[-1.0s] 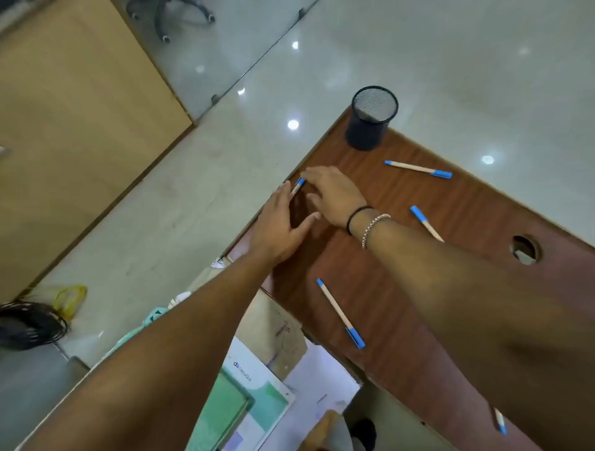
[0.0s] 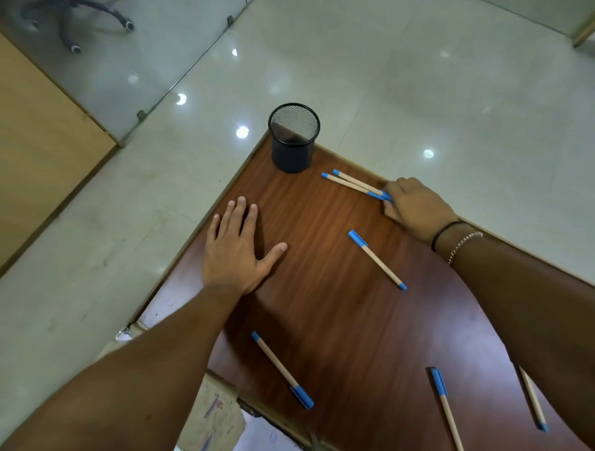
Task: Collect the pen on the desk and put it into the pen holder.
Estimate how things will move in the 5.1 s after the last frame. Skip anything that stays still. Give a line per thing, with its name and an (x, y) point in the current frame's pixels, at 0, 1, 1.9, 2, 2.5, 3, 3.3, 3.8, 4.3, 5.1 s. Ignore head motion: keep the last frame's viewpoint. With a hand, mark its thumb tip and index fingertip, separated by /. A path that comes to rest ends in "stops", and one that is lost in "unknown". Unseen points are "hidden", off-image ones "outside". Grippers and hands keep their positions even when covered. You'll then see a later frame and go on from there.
beige pen with blue cap: (360, 183) (296, 114) stops
beige pen with blue cap: (356, 187) (305, 134) stops
beige pen with blue cap: (377, 259) (377, 259) (313, 312) (305, 319) (311, 140) (335, 83) (288, 141) stops
beige pen with blue cap: (283, 370) (283, 370) (277, 328) (288, 284) (315, 100) (280, 118) stops
beige pen with blue cap: (447, 410) (447, 410) (447, 410) (447, 410) (447, 410) (447, 410) (447, 410) (447, 410) (420, 376) (345, 132)
beige pen with blue cap: (531, 393) (531, 393) (531, 393) (531, 393) hidden hidden hidden hidden (472, 412) (370, 131)
left hand: (283, 240)/(250, 203) (282, 240)/(250, 202) (279, 238)/(250, 203) (278, 242)/(249, 206) (279, 238)/(250, 203) (279, 238)/(250, 202) (279, 239)/(249, 203) (294, 241)/(255, 211) (300, 241)/(260, 209) (299, 238)/(260, 207)
right hand: (388, 202)/(394, 197) (350, 217)/(366, 211) (285, 351)/(286, 339) (287, 299)/(288, 286) (317, 108)/(321, 97) (363, 49)/(363, 42) (347, 103)/(352, 105) (505, 330)/(525, 332) (432, 400)/(443, 393) (363, 124)/(372, 117)

